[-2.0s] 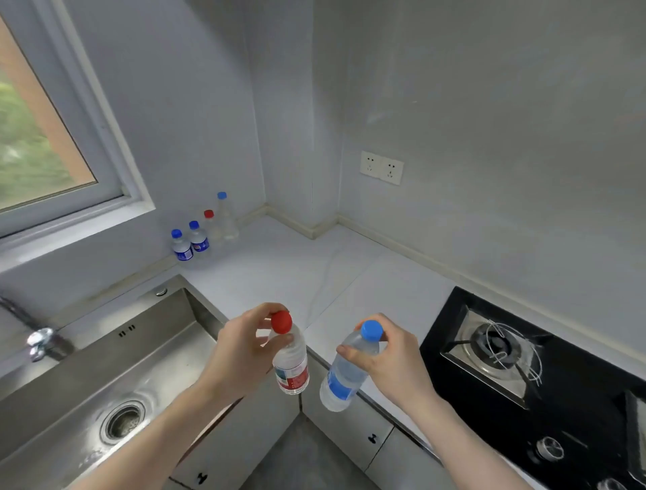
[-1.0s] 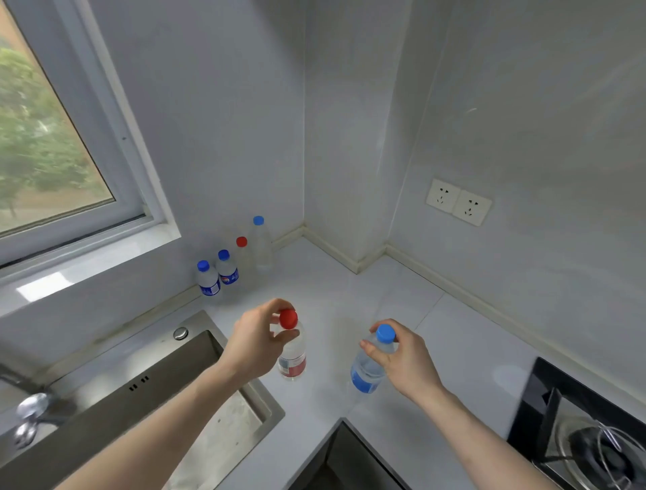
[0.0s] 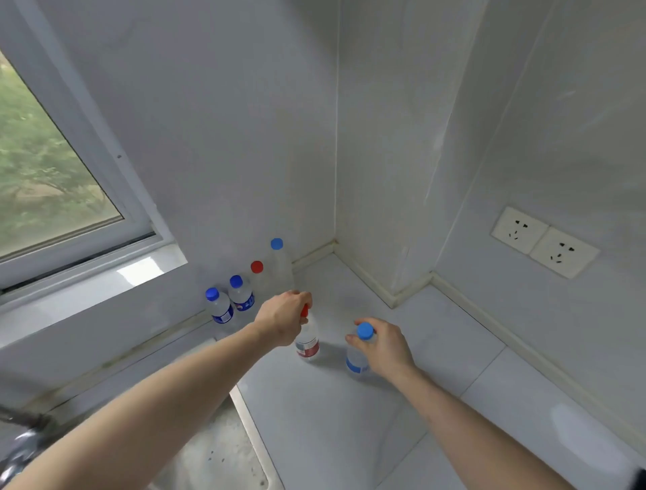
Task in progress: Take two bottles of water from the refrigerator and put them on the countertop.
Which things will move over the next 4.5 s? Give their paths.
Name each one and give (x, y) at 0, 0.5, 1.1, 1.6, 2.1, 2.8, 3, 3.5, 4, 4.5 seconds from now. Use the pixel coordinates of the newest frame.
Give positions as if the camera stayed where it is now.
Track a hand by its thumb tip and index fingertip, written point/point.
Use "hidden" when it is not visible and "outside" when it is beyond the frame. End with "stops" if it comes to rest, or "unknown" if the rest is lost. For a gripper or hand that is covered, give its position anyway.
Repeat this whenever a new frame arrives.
red-capped bottle with red, white and teal label: (307, 336) (310, 282) (302, 259) stops
blue-capped bottle with light blue label: (358, 353) (354, 322) (347, 300) (334, 265) (321, 248) (317, 244) stops
left hand: (303, 315)/(308, 305) (303, 258)/(308, 253) (296, 236)/(298, 228) (295, 231)/(298, 228) (288, 237)/(298, 230) (285, 242)/(299, 225) (284, 245)/(299, 226) (306, 235)/(323, 210) (311, 232)/(318, 219) (340, 273)/(345, 250)
right hand: (347, 336)/(356, 323) (344, 302)/(356, 304) (338, 284)/(345, 279) (325, 247)/(334, 249) (316, 232)/(320, 227) (318, 233)/(322, 219) (330, 246)/(332, 231) (367, 282)/(370, 261) (380, 293)/(379, 274) (399, 324)/(404, 298)

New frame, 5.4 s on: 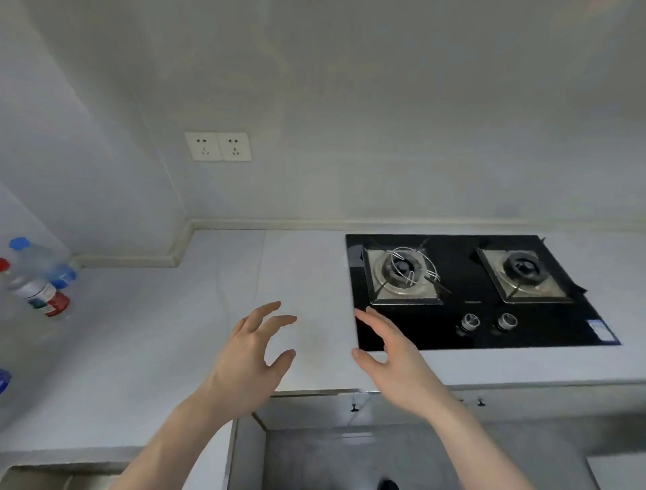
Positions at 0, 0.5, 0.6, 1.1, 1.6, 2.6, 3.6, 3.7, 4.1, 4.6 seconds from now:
left hand: (290, 348)/(296, 315) outside outside outside outside outside outside outside unknown
right hand: (355, 347)/(356, 306) outside outside outside outside outside outside unknown

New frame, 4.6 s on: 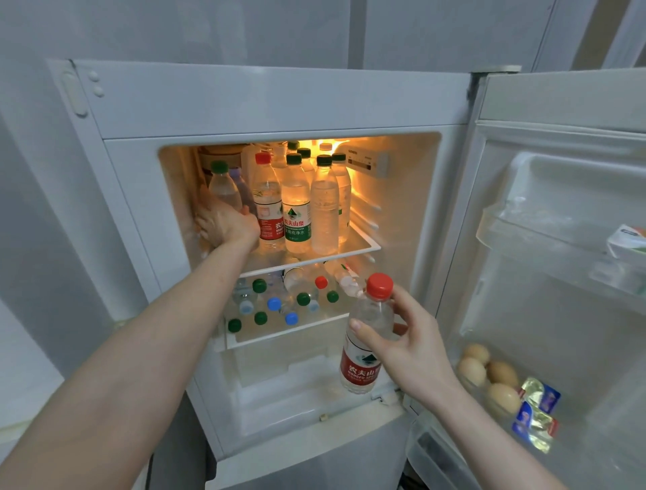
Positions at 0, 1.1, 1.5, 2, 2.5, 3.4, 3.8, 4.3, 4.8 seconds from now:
red-capped bottle with red and white label: (367, 335) (381, 464) outside hidden hidden hidden hidden hidden hidden
green-capped bottle with green and white label: (225, 196) (269, 483) outside hidden hidden hidden hidden hidden hidden
left hand: (248, 208)/(204, 193) outside/(270, 440) outside unknown
right hand: (355, 319)/(364, 283) (367, 463)/(370, 409) outside unknown

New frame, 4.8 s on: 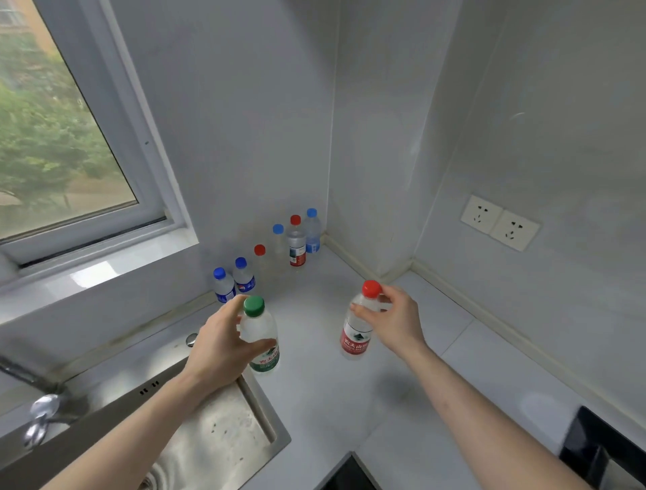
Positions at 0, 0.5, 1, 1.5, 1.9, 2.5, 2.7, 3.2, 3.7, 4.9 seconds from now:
red-capped bottle with red and white label: (360, 320) (347, 262) (336, 241) (328, 231) stops
green-capped bottle with green and white label: (259, 334) (257, 295) (251, 283) (251, 279) (251, 278) (242, 285) (239, 283) (234, 285) (234, 286) hidden
left hand: (274, 343)/(261, 307) (270, 301)/(255, 277) (260, 292)/(248, 270) (260, 287)/(249, 267) (262, 286)/(250, 266) (253, 290)/(241, 272) (248, 287)/(236, 272) (240, 286)/(226, 268) (227, 299)/(223, 262) outside/(449, 472)
right hand: (351, 305)/(364, 292) (340, 242)/(352, 236) (331, 222)/(334, 222) (323, 211)/(324, 211) (327, 214)/(330, 213) (313, 315)/(312, 293) (308, 349)/(308, 314) (311, 362)/(309, 317) (310, 360)/(311, 320) outside

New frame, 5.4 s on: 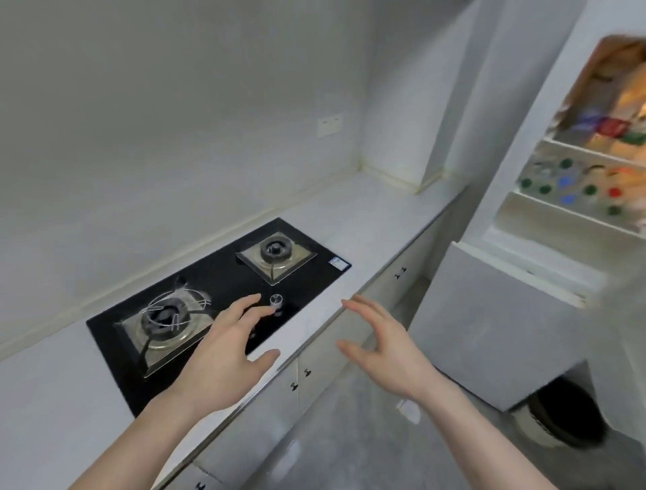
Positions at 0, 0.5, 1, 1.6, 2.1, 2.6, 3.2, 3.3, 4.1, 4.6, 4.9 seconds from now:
green-capped bottle with green and white label: (638, 126) (638, 126) (638, 126) (638, 126) (638, 126) (638, 126) outside outside (642, 120) (572, 129) (487, 158)
green-capped clear bottle without label: hidden outside outside outside outside outside outside outside outside (629, 133) (546, 150)
left hand: (279, 347)/(275, 304) (451, 273)/(455, 242) (502, 225)/(512, 202) (554, 177)/(570, 158) (625, 132)/(639, 111) outside outside outside outside (603, 103)/(609, 85) (517, 131)/(520, 112)
right hand: (340, 340)/(342, 300) (522, 287)/(529, 259) (562, 247)/(579, 227) (600, 197)/(620, 181) outside outside outside outside outside (632, 105)/outside (545, 127)/(552, 118)

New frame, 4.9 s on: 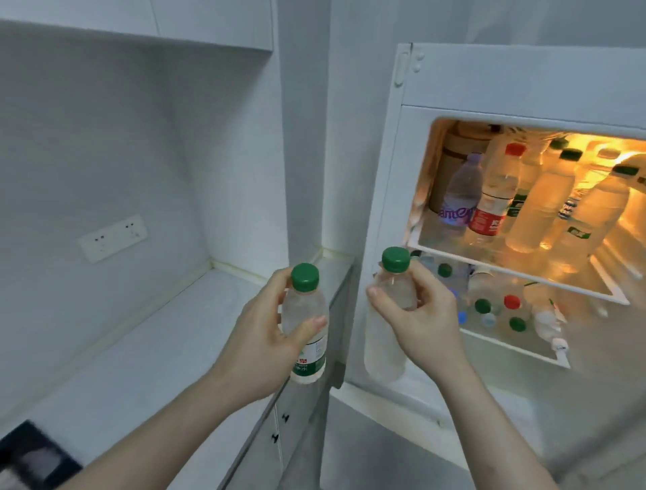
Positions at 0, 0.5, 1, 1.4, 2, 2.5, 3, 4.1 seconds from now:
green-capped bottle with green and white label: (305, 325) outside outside hidden hidden hidden hidden hidden
green-capped clear bottle without label: (390, 315) (151, 434) outside hidden hidden hidden hidden hidden
left hand: (319, 314)/(315, 277) outside unknown
right hand: (371, 291)/(379, 274) (87, 447)/(101, 414) outside unknown

